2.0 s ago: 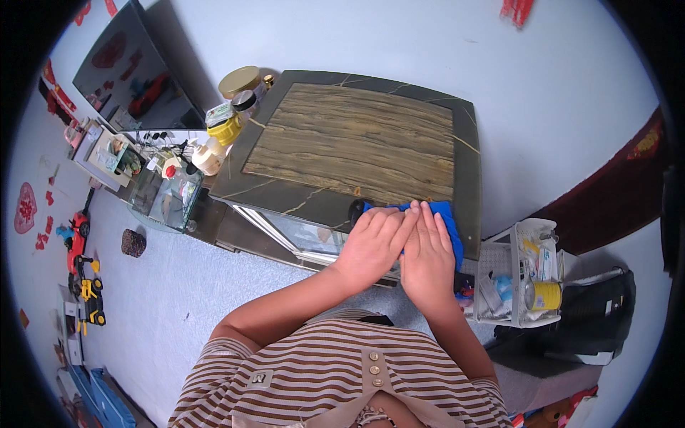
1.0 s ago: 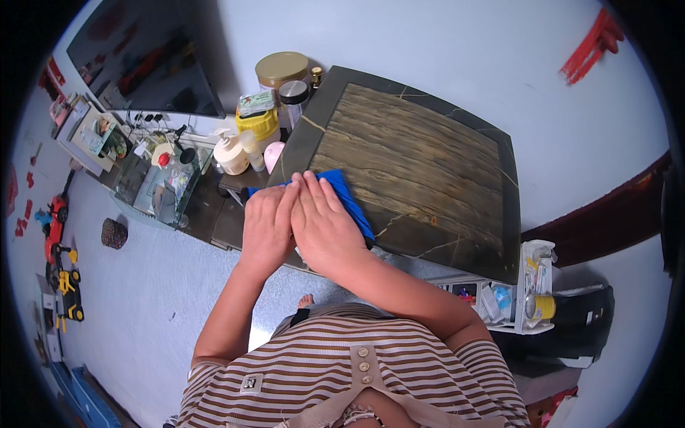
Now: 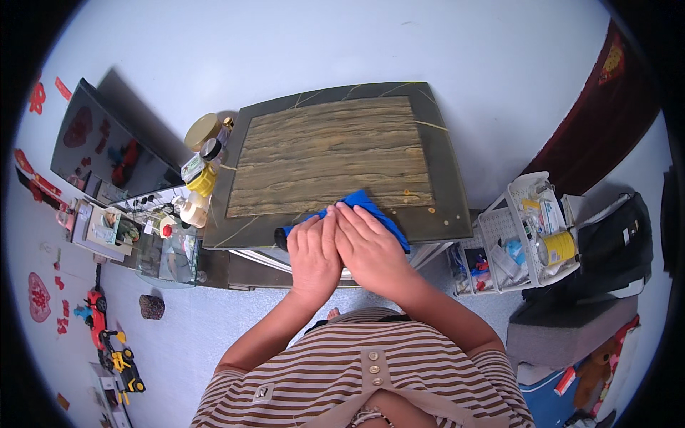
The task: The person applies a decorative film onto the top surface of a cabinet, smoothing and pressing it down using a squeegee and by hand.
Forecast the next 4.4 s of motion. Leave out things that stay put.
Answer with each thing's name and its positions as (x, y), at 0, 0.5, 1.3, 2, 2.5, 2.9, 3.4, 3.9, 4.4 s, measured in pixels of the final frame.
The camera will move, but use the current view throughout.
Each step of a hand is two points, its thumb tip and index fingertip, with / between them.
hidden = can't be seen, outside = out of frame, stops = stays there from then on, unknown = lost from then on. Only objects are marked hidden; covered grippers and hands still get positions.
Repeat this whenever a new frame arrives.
blue and gray cloth with black trim: (359, 202) (436, 198) (365, 202) (252, 208) (271, 208) (357, 202) (433, 210) (421, 132) (414, 88)
left hand: (334, 238)/(330, 209) (412, 236)/(418, 201) (337, 245)/(336, 208) (239, 246)/(222, 215) (256, 240)/(244, 216) (334, 237)/(330, 206) (410, 235)/(415, 191) (370, 211)/(374, 199) (370, 215)/(376, 202)
right hand: (344, 248)/(335, 217) (421, 243)/(418, 211) (343, 247)/(337, 214) (236, 247)/(228, 219) (259, 251)/(250, 222) (344, 249)/(336, 215) (446, 213)/(456, 185) (416, 134)/(443, 135) (417, 89)/(431, 98)

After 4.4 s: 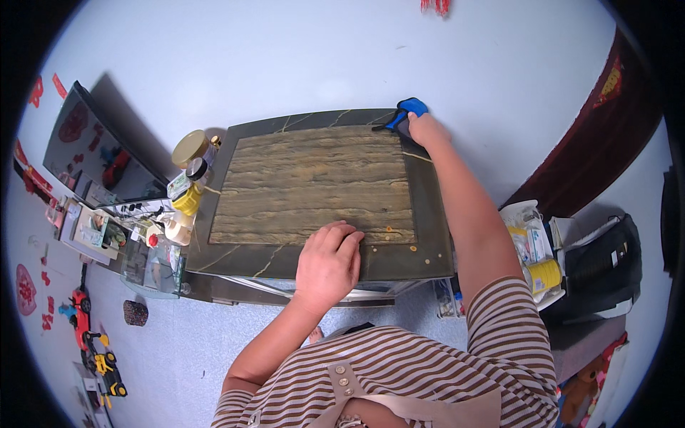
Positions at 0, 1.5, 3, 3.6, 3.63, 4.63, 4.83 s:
blue and gray cloth with black trim: (406, 112) (437, 207) (420, 150) (435, 214) (435, 214) (408, 119) (408, 113)
left hand: (353, 248)/(359, 235) (376, 255)/(372, 232) (363, 246)/(367, 231) (371, 250)/(368, 230) (371, 250)/(368, 229) (372, 256)/(369, 232) (372, 256)/(370, 233)
right hand: (409, 113)/(422, 122) (441, 208)/(458, 219) (428, 150)/(441, 149) (440, 218)/(456, 209) (441, 218)/(456, 209) (412, 117)/(428, 119) (412, 112)/(428, 115)

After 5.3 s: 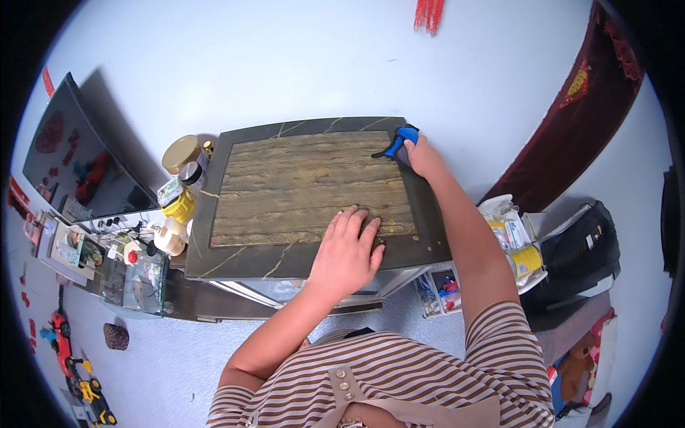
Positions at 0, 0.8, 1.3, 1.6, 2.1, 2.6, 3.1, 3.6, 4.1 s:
blue and gray cloth with black trim: (400, 141) (429, 209) (414, 157) (401, 133) (397, 125) (411, 161) (430, 210) (421, 178) (399, 129)
right hand: (405, 141)/(420, 140) (435, 209)/(448, 203) (416, 157)/(432, 160) (404, 129)/(418, 134) (400, 122)/(414, 127) (417, 160)/(431, 162) (436, 210)/(449, 208) (424, 178)/(439, 178) (403, 126)/(417, 130)

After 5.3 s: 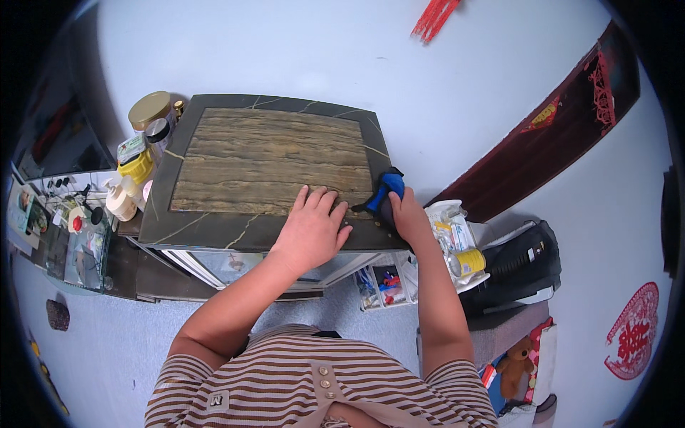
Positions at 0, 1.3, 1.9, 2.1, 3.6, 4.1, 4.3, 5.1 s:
blue and gray cloth with black trim: (385, 193) (363, 119) (368, 138) (371, 153) (366, 129) (355, 119) (363, 130) (381, 205)
right hand: (392, 192)/(403, 192) (368, 117)/(379, 125) (374, 136)/(385, 141) (378, 150)/(389, 157) (369, 128)/(379, 131) (362, 118)/(369, 112) (367, 129)/(375, 121) (384, 197)/(389, 188)

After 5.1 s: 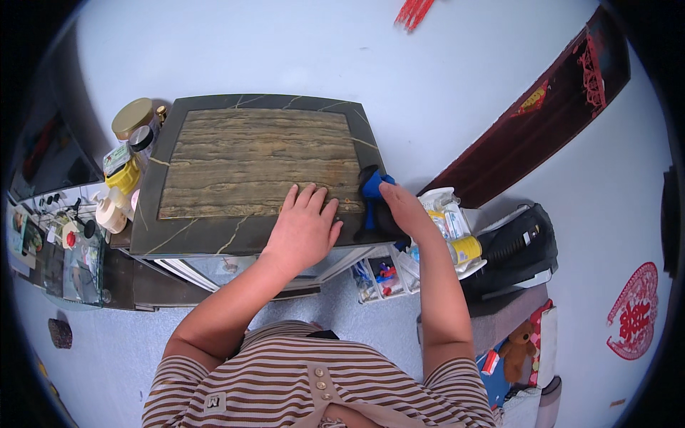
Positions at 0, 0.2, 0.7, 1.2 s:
blue and gray cloth with black trim: (374, 197) (368, 194) (361, 142) (350, 114)
right hand: (377, 189)/(381, 179) (367, 179)/(382, 171) (359, 128)/(376, 133) (349, 100)/(373, 104)

